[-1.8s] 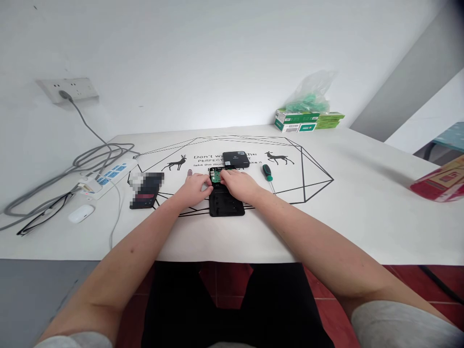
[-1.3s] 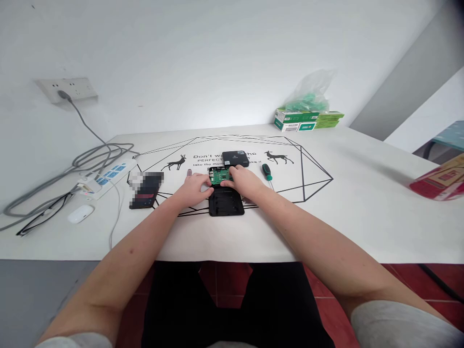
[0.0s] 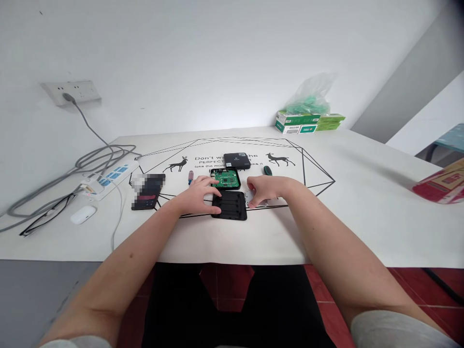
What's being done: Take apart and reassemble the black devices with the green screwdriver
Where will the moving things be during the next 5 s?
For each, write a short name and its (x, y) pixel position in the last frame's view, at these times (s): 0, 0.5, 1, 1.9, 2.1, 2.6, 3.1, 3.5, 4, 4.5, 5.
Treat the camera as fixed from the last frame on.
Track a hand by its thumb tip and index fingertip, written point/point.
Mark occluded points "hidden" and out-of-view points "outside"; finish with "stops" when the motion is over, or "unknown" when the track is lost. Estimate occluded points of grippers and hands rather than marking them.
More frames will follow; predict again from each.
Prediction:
green and black screwdriver: (268, 171) (268, 171) (268, 171) (268, 171) (268, 171) (268, 171) (268, 171) (261, 167) (253, 161) (230, 170) (231, 168)
silver metal plate with yellow pad: (253, 201) (233, 197) (227, 201) stops
left hand: (220, 213)/(220, 201) (221, 214)/(218, 201) (221, 214)/(219, 201) (221, 215)/(218, 201) (221, 215)/(219, 201) (221, 215)/(218, 201) (221, 215)/(218, 201) (221, 208)/(220, 194) (196, 182)/(201, 179) (200, 185)/(204, 182) (201, 184)/(204, 182)
right hand: (252, 208)/(253, 193) (237, 205)/(232, 195) (228, 211)/(229, 205) (225, 213)/(226, 205) (225, 213)/(227, 205) (227, 212)/(228, 207) (227, 213)/(230, 207) (249, 170)/(256, 165) (247, 159)/(250, 156) (226, 176)/(227, 167) (225, 173)/(227, 165)

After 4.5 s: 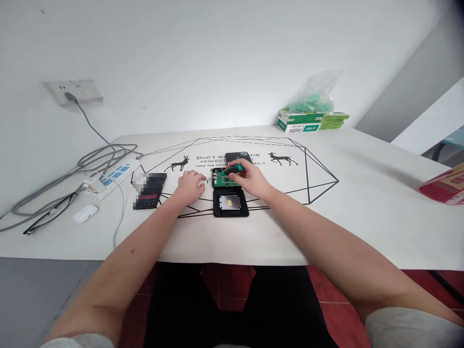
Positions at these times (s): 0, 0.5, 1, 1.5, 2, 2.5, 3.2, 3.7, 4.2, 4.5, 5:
green and black screwdriver: (232, 170) (234, 167) (234, 166) (236, 164) (237, 160) (221, 169) (220, 172) (221, 171) (225, 170) (226, 168) (229, 168)
left hand: (202, 184)/(206, 182) (203, 184)/(206, 181) (203, 180)/(206, 181) (201, 179)/(206, 179) (208, 183)/(211, 184) (220, 198)/(221, 200) (218, 196)/(222, 200) (209, 184)/(214, 187) (198, 181)/(203, 179) (201, 186)/(208, 179) (199, 184)/(208, 183)
right hand: (228, 176)/(229, 167) (227, 172)/(229, 165) (228, 171)/(232, 163) (229, 168)/(235, 161) (235, 162)/(240, 151) (224, 170)/(215, 149) (218, 175)/(211, 159) (224, 169)/(215, 155) (228, 166)/(219, 158) (222, 169)/(220, 159) (226, 166)/(228, 159)

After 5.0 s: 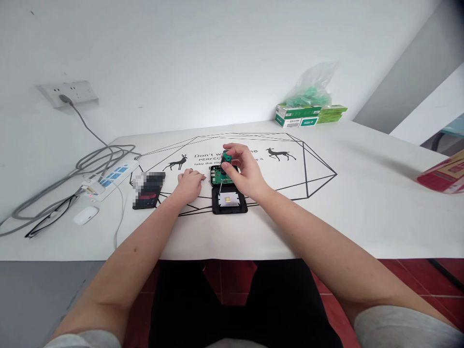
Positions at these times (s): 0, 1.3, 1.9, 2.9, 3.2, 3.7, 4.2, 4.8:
green and black screwdriver: (225, 164) (222, 167) (225, 165) (225, 165) (226, 166) (223, 165) (224, 165) (235, 157)
left hand: (198, 182)/(207, 181) (199, 182)/(205, 185) (201, 183)/(202, 187) (202, 182)/(201, 187) (201, 179)/(203, 184) (207, 181)/(211, 186) (211, 185)/(213, 189) (213, 185)/(215, 189)
right hand: (223, 163)/(224, 156) (227, 161)/(219, 156) (222, 164)/(221, 155) (224, 163)/(225, 157) (220, 166)/(225, 158) (219, 170)/(221, 155) (216, 171)/(224, 156) (226, 158)/(240, 147)

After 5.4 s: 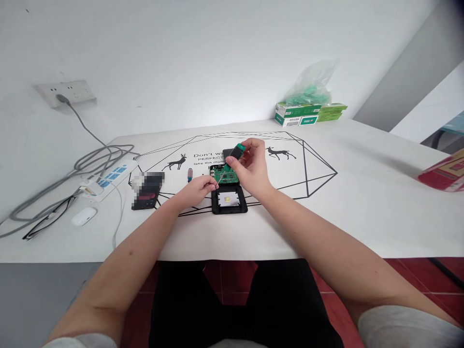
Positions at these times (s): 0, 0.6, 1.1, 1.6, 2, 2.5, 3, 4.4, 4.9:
green and black screwdriver: (236, 156) (223, 170) (220, 175) (222, 175) (221, 175) (224, 174) (221, 176) (224, 174) (227, 174)
left hand: (214, 186)/(215, 190) (220, 205)/(219, 205) (218, 207)/(219, 208) (218, 207)/(218, 206) (218, 207)/(220, 206) (218, 207)/(218, 206) (217, 206)/(219, 202) (217, 206)/(219, 197) (217, 205)/(220, 195)
right hand: (228, 158)/(240, 146) (219, 175)/(221, 158) (213, 182)/(215, 166) (220, 177)/(216, 165) (226, 168)/(217, 161) (218, 179)/(226, 165) (228, 172)/(215, 165) (230, 165)/(218, 161) (219, 175)/(230, 164)

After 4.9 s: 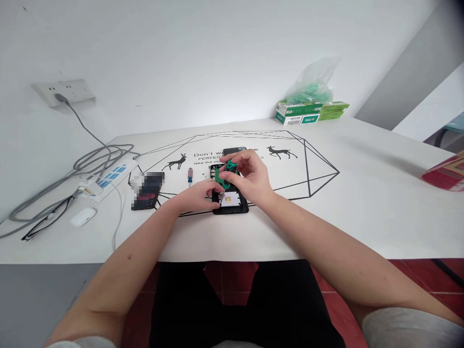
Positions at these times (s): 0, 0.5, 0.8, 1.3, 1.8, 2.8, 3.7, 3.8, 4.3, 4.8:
green and black screwdriver: (228, 174) (223, 176) (222, 175) (226, 175) (224, 177) (223, 176) (233, 158) (227, 162) (223, 166) (230, 159)
left hand: (217, 206)/(220, 196) (190, 177)/(198, 173) (192, 180)/(200, 176) (200, 181)/(204, 177) (201, 181)/(204, 178) (202, 181)/(204, 179) (193, 177)/(197, 175) (193, 177)/(197, 175) (193, 178)/(196, 175) (202, 178)/(204, 175)
right hand: (220, 176)/(231, 164) (228, 171)/(218, 165) (228, 168)/(219, 163) (220, 176)/(228, 165) (221, 174)/(220, 165) (220, 176)/(219, 167) (231, 155)/(235, 145) (227, 159)/(231, 151) (222, 168)/(223, 161) (231, 157)/(235, 150)

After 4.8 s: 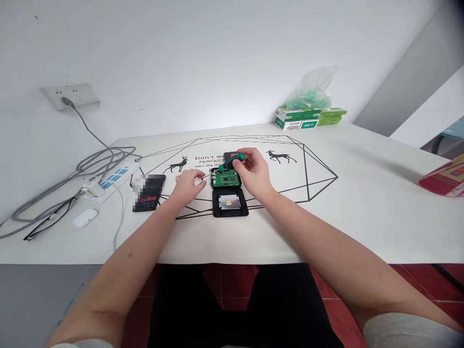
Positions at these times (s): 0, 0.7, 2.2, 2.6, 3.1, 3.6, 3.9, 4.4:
green and black screwdriver: (231, 162) (232, 162) (242, 167) (240, 169) (239, 170) (245, 167) (243, 167) (242, 169)
right hand: (232, 161)/(236, 154) (234, 162)/(237, 154) (239, 171)/(232, 156) (232, 173)/(231, 158) (245, 162)/(233, 160) (233, 169)/(247, 160) (237, 166)/(238, 161) (244, 159)/(242, 158)

